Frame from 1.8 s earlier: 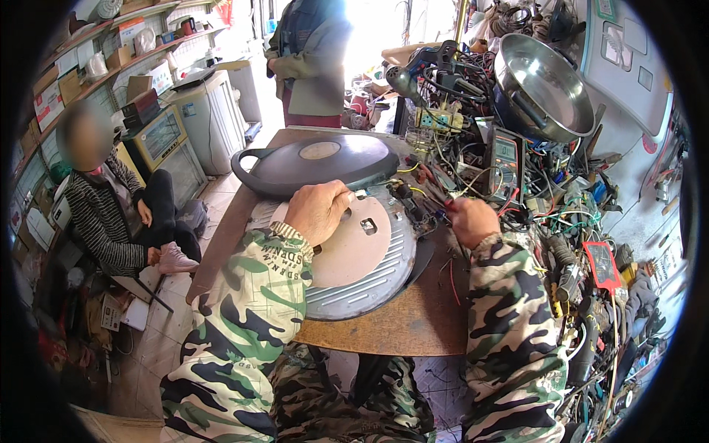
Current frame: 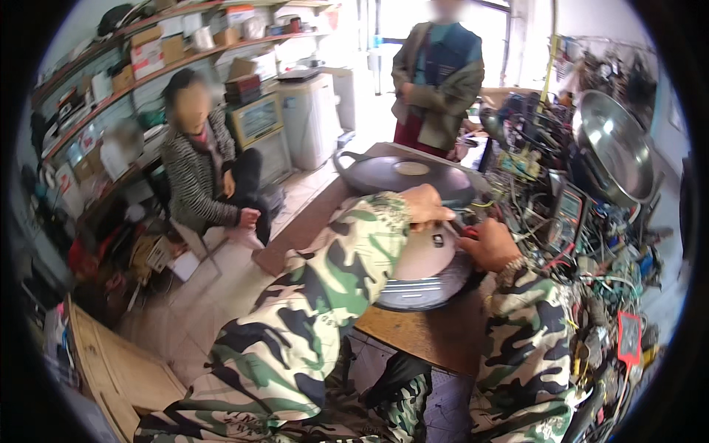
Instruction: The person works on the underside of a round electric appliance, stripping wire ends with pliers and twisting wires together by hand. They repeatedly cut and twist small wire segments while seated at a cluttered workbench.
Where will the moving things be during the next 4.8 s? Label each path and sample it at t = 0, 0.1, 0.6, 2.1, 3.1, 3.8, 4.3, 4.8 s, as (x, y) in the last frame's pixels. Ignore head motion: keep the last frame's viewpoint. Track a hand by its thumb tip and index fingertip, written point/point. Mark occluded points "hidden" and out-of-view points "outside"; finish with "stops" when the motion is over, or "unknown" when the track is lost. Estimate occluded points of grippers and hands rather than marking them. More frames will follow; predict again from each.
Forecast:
red-handled pliers: (469, 233) (469, 232) (470, 232) (455, 229) stops
white-sleeved appliance wire: (445, 221) (448, 221) hidden hidden (420, 215) (423, 218) (421, 217) (416, 221)
left hand: (452, 217)/(430, 225) (455, 217)/(436, 227) (450, 215)/(441, 220) (432, 215)/(424, 227) (413, 219)/(414, 214) (417, 216)/(413, 216) (422, 218)/(409, 218) (420, 218)/(410, 224)
right hand: (459, 243)/(469, 240) (466, 243)/(474, 244) (464, 241)/(478, 239) (451, 242)/(465, 240) (446, 243)/(459, 237) stops

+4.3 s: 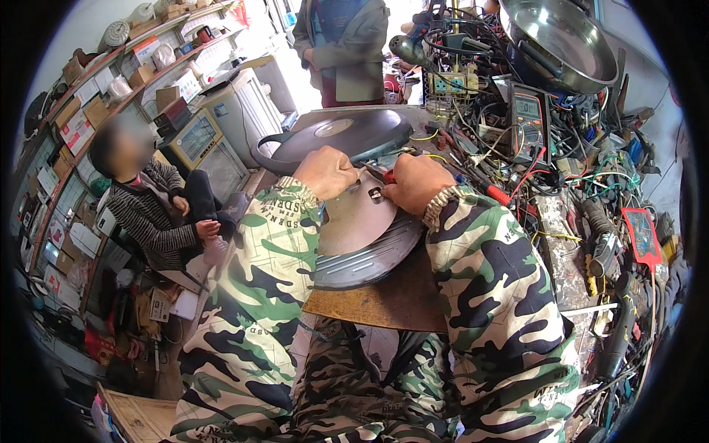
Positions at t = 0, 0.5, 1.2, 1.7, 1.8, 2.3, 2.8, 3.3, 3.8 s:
white-sleeved appliance wire: (357, 174) (353, 180) (357, 176) (361, 174) (359, 174) (350, 189) (351, 189) (349, 187) (345, 186)
left hand: (357, 175)/(345, 180) (355, 176)/(349, 186) (353, 185)/(343, 188) (352, 184)/(342, 187) (351, 185)/(342, 189) (342, 204)/(346, 199) (340, 202)/(345, 198) (336, 197)/(340, 199) (355, 173)/(349, 178)

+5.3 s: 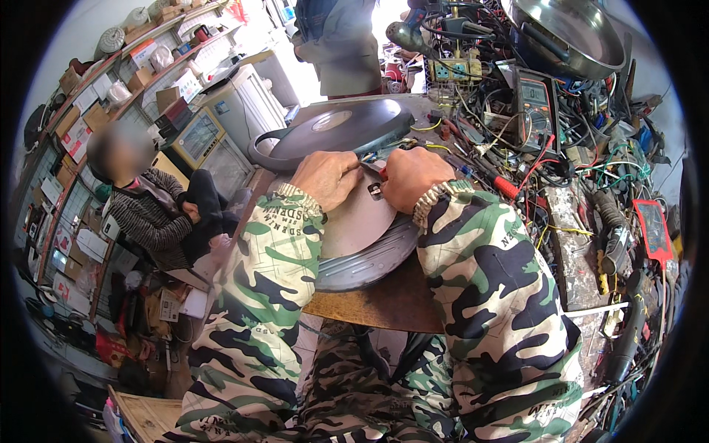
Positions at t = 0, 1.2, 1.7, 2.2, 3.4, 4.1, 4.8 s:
red-handled pliers: (382, 173) hidden (384, 172) (397, 168) (392, 181) stops
left hand: (356, 172)/(350, 170) (348, 175)/(343, 182) (347, 175)/(343, 181) (347, 173)/(346, 182) (354, 167)/(353, 180) (356, 170)/(355, 177) (359, 175)/(357, 171)

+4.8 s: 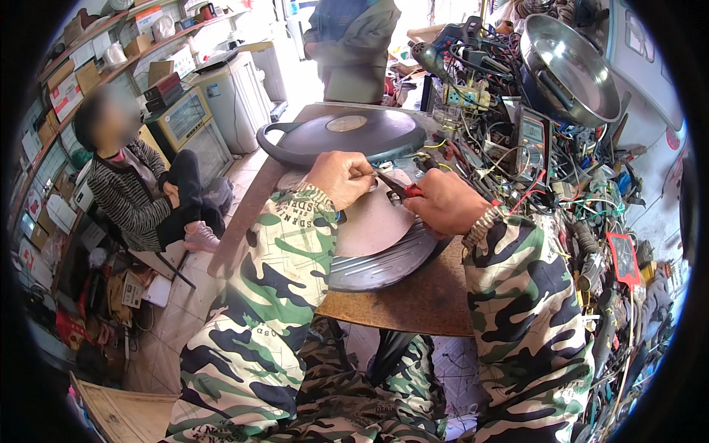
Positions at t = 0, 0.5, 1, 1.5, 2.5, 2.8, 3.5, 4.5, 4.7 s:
left hand: (371, 181)/(368, 177) (368, 177)/(368, 177) (371, 177)/(370, 176) (372, 180)/(372, 176) (369, 180)/(365, 176) (385, 182)/(370, 172) (379, 175)/(372, 174) (348, 178)/(340, 187) (356, 187)/(345, 197)
right hand: (411, 207)/(427, 210) (410, 198)/(430, 199) (411, 200)/(428, 206) (412, 200)/(429, 203) (418, 193)/(432, 204) (414, 198)/(431, 206) (402, 194)/(423, 190) stops

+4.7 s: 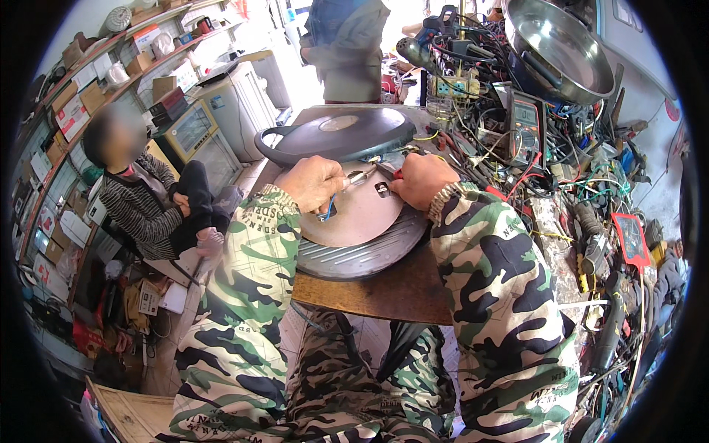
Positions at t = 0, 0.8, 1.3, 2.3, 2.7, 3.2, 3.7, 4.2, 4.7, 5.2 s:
white-sleeved appliance wire: (357, 177) (364, 177) (372, 174) hidden hidden hidden (369, 166) (366, 169) (365, 164) (362, 172)
left hand: (347, 183)/(337, 194) (361, 182)/(349, 193) (374, 184)/(358, 191) (371, 167)/(366, 163) (364, 166)/(362, 165) (367, 171)/(364, 169) (367, 170)/(357, 172) (358, 173)/(357, 168) (353, 165)/(350, 179) (358, 171)/(356, 180)
right hand: (392, 186)/(411, 180) (390, 187)/(411, 181) (392, 186)/(409, 181) (393, 186)/(415, 181) (390, 185)/(409, 179) (400, 182)/(405, 180) (391, 185)/(403, 179) (389, 186)/(406, 183) (408, 182)/(428, 187) (406, 192)/(420, 193)

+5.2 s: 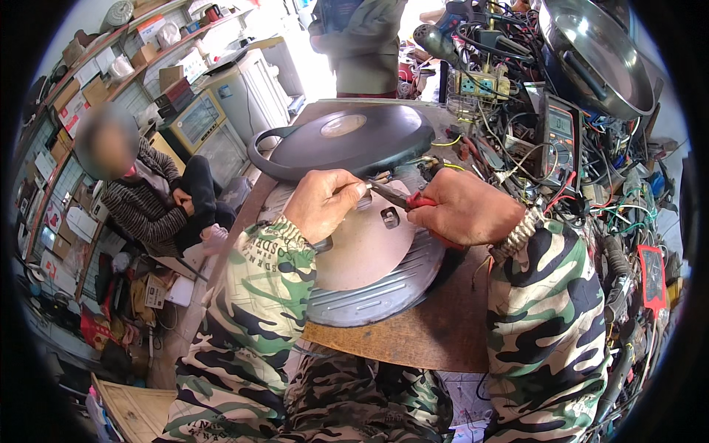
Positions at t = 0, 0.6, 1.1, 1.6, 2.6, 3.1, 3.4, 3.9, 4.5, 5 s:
left hand: (360, 187)/(359, 195) (363, 195)/(359, 200) (364, 184)/(359, 201) (368, 192)/(366, 192) (363, 196)/(366, 193) (366, 193)/(360, 194) (364, 190)/(361, 186) (365, 177)/(363, 189) (366, 175)/(366, 190) (369, 188)/(369, 184)

